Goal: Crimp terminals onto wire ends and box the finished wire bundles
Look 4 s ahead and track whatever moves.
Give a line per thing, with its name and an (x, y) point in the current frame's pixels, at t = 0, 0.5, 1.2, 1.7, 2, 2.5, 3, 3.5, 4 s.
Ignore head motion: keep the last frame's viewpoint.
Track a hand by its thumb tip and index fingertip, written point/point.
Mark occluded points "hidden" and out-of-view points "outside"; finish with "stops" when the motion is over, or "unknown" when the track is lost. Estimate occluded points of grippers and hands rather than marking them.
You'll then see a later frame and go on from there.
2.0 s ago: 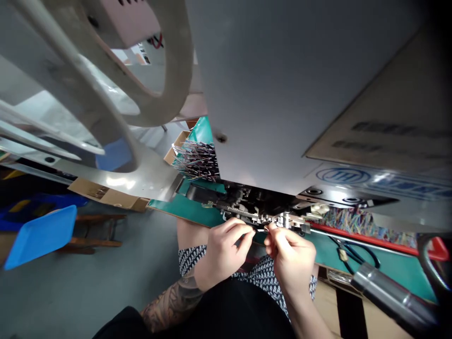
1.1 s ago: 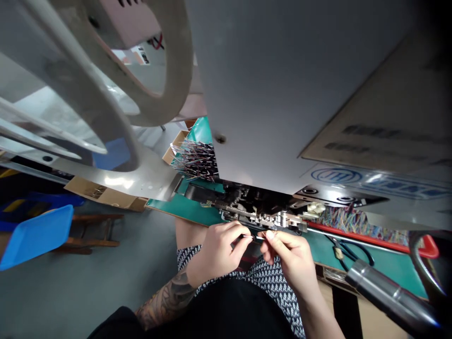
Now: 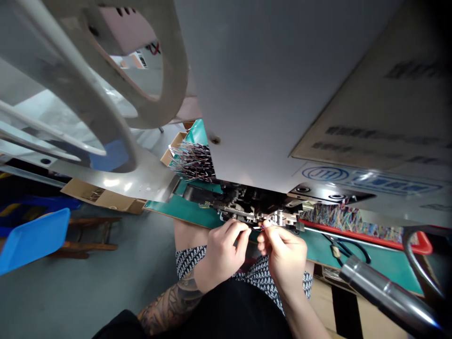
short black cable with colored wire ends: (254, 229) (254, 237) (256, 229) (255, 235) (257, 231) (256, 230) (241, 245) (245, 247) (285, 270)
left hand: (245, 229)/(249, 233) (248, 236)/(248, 242) (247, 230)/(251, 236) (249, 236)/(249, 243) (250, 232)/(252, 238) (249, 231)/(252, 236) (242, 245)/(245, 244) (243, 243)/(243, 243) (259, 270)/(259, 266)
right hand: (264, 222)/(259, 235) (263, 230)/(260, 245) (265, 222)/(260, 229) (265, 228)/(259, 236) (266, 225)/(263, 235) (264, 222)/(261, 232) (244, 268)/(242, 261) (259, 254)/(252, 257) (292, 283)/(293, 285)

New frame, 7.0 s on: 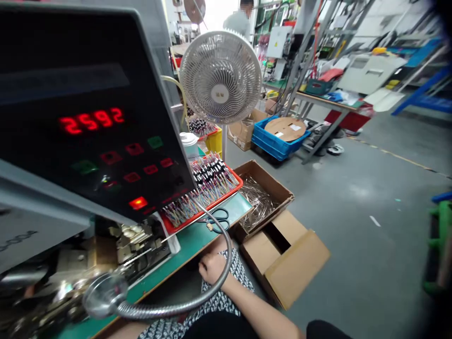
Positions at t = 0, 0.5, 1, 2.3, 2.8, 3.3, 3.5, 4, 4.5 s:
short black cable with colored wire ends: hidden hidden outside outside (128, 316) (117, 312) (114, 305) (111, 299) (110, 300)
right hand: (200, 266)/(203, 266) (200, 266)/(205, 266) (198, 273)/(199, 263) (160, 283)/(165, 276) (144, 296)/(150, 293) (122, 287)/(130, 293) (116, 282)/(120, 294) (117, 277)/(120, 296) (118, 276)/(120, 300)

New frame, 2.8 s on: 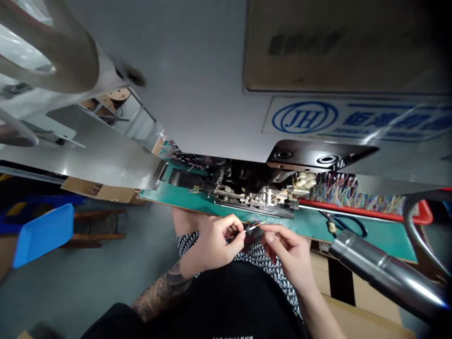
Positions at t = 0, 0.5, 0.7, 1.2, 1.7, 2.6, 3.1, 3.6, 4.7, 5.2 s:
short black cable with colored wire ends: (246, 232) (248, 226) (247, 219) (245, 213) (245, 213) (244, 216) (243, 216) (245, 211) (242, 222) (246, 217)
left hand: (242, 234)/(242, 236) (245, 229)/(244, 232) (241, 222)/(243, 224) (238, 217)/(239, 218) (237, 216)/(240, 218) (236, 218)/(238, 218) (238, 216)/(236, 223) (237, 214)/(240, 218) (237, 222)/(235, 232) (238, 220)/(240, 224)
right hand: (265, 233)/(259, 229) (263, 216)/(259, 222) (261, 208)/(256, 217) (259, 204)/(255, 219) (259, 203)/(256, 222) (253, 205)/(252, 221) (258, 214)/(254, 217) (258, 204)/(257, 224) (256, 217)/(255, 222) (261, 212)/(260, 217)

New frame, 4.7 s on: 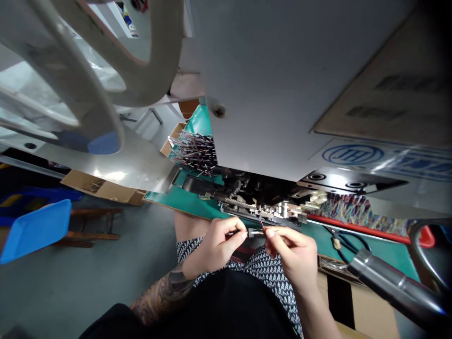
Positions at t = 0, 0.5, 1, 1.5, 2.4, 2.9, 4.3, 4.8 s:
short black cable with colored wire ends: (251, 233) (255, 227) (250, 236) (254, 223) (252, 228) (251, 235) (254, 230) (256, 223)
left hand: (245, 232)/(243, 242) (247, 230)/(248, 234) (248, 234)/(244, 243) (245, 227)/(248, 233) (241, 228)/(248, 227) (245, 235)/(244, 241) (246, 230)/(248, 235) (251, 225)/(252, 231)
right hand: (266, 229)/(263, 233) (271, 223)/(268, 229) (264, 235)/(264, 240) (268, 216)/(267, 231) (262, 225)/(261, 232) (262, 235)/(262, 241) (264, 220)/(261, 232) (269, 215)/(265, 224)

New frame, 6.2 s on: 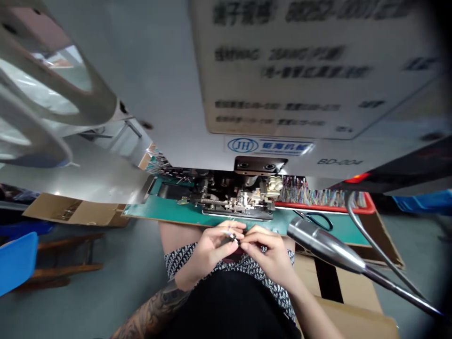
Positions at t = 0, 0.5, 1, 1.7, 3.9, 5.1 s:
short black cable with colored wire ends: (238, 239) (247, 255) (259, 252) hidden hidden hidden
short black cable with colored wire ends: hidden hidden hidden hidden (186, 226) (235, 226)
left hand: (238, 244)/(241, 243) (245, 251)/(247, 254) (264, 261)/(263, 255) (229, 254)/(232, 249) (187, 229)/(188, 232) (234, 229)/(236, 232)
right hand: (243, 243)/(241, 246) (257, 249)/(242, 251) unknown

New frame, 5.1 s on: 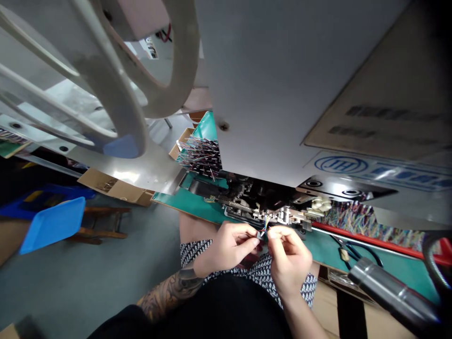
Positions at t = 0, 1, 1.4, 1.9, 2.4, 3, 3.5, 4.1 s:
short black cable with colored wire ends: (260, 237) (262, 227) (260, 226) (259, 225) (257, 241) (258, 239) (257, 241) (259, 227)
left hand: (259, 240)/(260, 245) (251, 227)/(261, 225) (252, 225)/(260, 224) (250, 225)/(259, 224) (252, 243)/(257, 247) (252, 241)/(258, 249) (251, 244)/(255, 249) (251, 228)/(255, 231)
right hand: (270, 230)/(269, 233) (274, 225)/(270, 232) (273, 223)/(273, 240) (271, 224)/(270, 241) (267, 236)/(263, 240) (274, 241)/(270, 237) unknown

